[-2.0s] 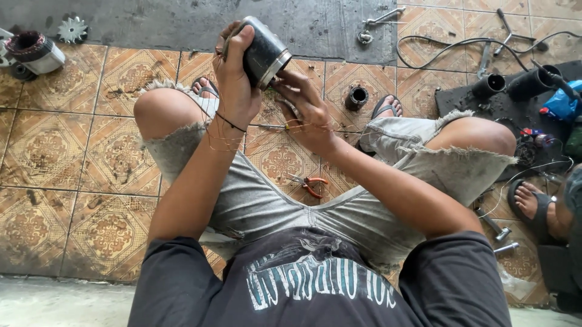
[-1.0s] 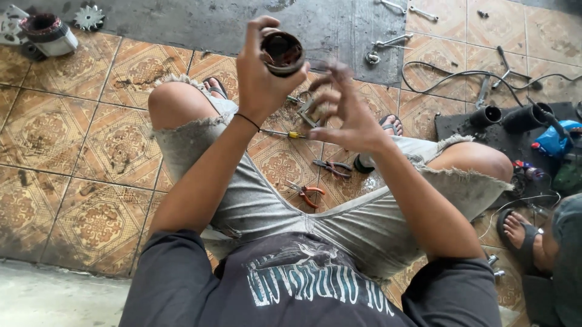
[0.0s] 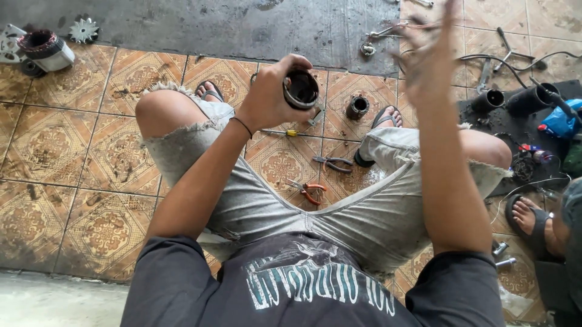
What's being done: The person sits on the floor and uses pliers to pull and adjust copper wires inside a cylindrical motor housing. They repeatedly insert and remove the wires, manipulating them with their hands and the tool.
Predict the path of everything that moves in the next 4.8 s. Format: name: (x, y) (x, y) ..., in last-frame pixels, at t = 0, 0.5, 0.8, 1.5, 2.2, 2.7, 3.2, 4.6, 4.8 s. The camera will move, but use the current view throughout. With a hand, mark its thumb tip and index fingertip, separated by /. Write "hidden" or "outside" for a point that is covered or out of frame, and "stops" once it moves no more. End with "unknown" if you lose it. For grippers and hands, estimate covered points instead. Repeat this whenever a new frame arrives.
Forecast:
black cylindrical motor housing: (300, 89) (293, 85) (288, 80) (279, 75) (284, 78) (273, 66) (259, 69) (274, 77) (275, 76)
thin copper wire strands: (308, 68) (314, 69) (366, 45) (299, 67) (353, 103) (315, 76) hidden (275, 95) (261, 97)
left hand: (314, 113)/(308, 69) (311, 108)/(288, 56) (307, 105)/(284, 56) (302, 89)/(285, 65) (298, 96)/(290, 62) (298, 83)/(281, 64) (256, 54)/(238, 58) (276, 59)/(254, 70) (274, 60)/(245, 75)
right hand: (433, 14)/(430, 9) (330, 63)/(323, 65) (340, 61)/(330, 77) (338, 71)/(310, 58) (310, 80)/(298, 75) (315, 89)/(309, 65) (274, 100)/(270, 88) (273, 112)/(278, 92) (274, 112)/(276, 96)

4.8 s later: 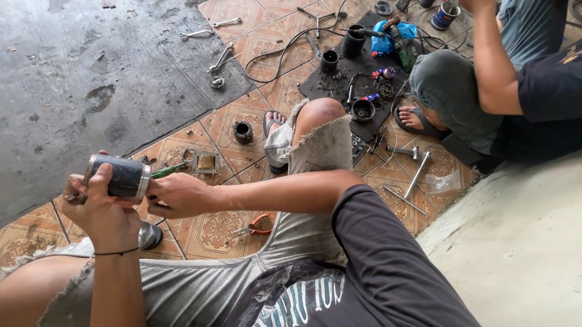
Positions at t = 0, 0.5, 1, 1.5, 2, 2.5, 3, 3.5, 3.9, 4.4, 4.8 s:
black cylindrical motor housing: (117, 178) (115, 180) (91, 183) (90, 183) (89, 182) (125, 172) (177, 176) (169, 182) (162, 183) (133, 177) (143, 176)
thin copper wire strands: (123, 202) (200, 199) (198, 214) (201, 211) (202, 202) (204, 199) (165, 142) (162, 141) (159, 141) (171, 119) (156, 106)
left hand: (103, 168)/(86, 199) (95, 169)/(81, 176) (51, 176)/(76, 164) (51, 178)/(69, 165) (53, 178)/(53, 174) (158, 180)/(103, 154) (201, 188)/(159, 149) (195, 193)/(169, 156) (190, 185)/(130, 155) (169, 183)/(110, 159) (165, 183)/(143, 163)
right hand: (151, 202)/(141, 189) (152, 194)/(141, 181) (141, 205)/(133, 198) (137, 210)/(131, 205) (131, 211)/(117, 208) (154, 233)/(114, 153) (153, 135)/(152, 142) (237, 47)/(231, 46) (145, 151)/(128, 152) (151, 136)/(166, 156) (141, 134)/(163, 154)

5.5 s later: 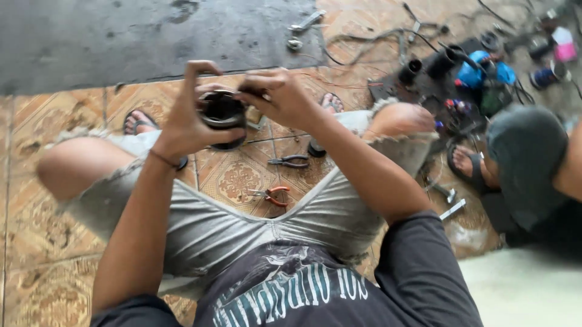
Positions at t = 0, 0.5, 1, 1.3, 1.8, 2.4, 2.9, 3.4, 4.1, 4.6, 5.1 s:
black cylindrical motor housing: (222, 116) (243, 116) (228, 109) (220, 103) (225, 103) (216, 98) (185, 95) (198, 86) (203, 95) (201, 93) (187, 93)
thin copper wire strands: (314, 64) (306, 49) (306, 71) (299, 70) (296, 82) (269, 126) (307, 154) (170, 137) (169, 138) (186, 123) hidden
left hand: (244, 131)/(220, 75) (232, 101)/(241, 95) (255, 115)/(227, 88) (245, 112)/(216, 77) (247, 116)/(215, 76) (231, 96)/(202, 68) (178, 80)/(164, 79) (191, 77)/(178, 69) (197, 88)/(184, 97) (186, 73)/(175, 73) (155, 77)/(168, 75)
right hand: (237, 96)/(238, 94) (244, 75)/(244, 82) (242, 99)/(238, 98) (241, 89)/(243, 91) (244, 96)/(245, 98) (217, 112)/(214, 106) (229, 107)/(228, 106) (213, 129)/(219, 112) (205, 135)/(222, 130) (210, 132)/(220, 123) (210, 125)/(208, 115)

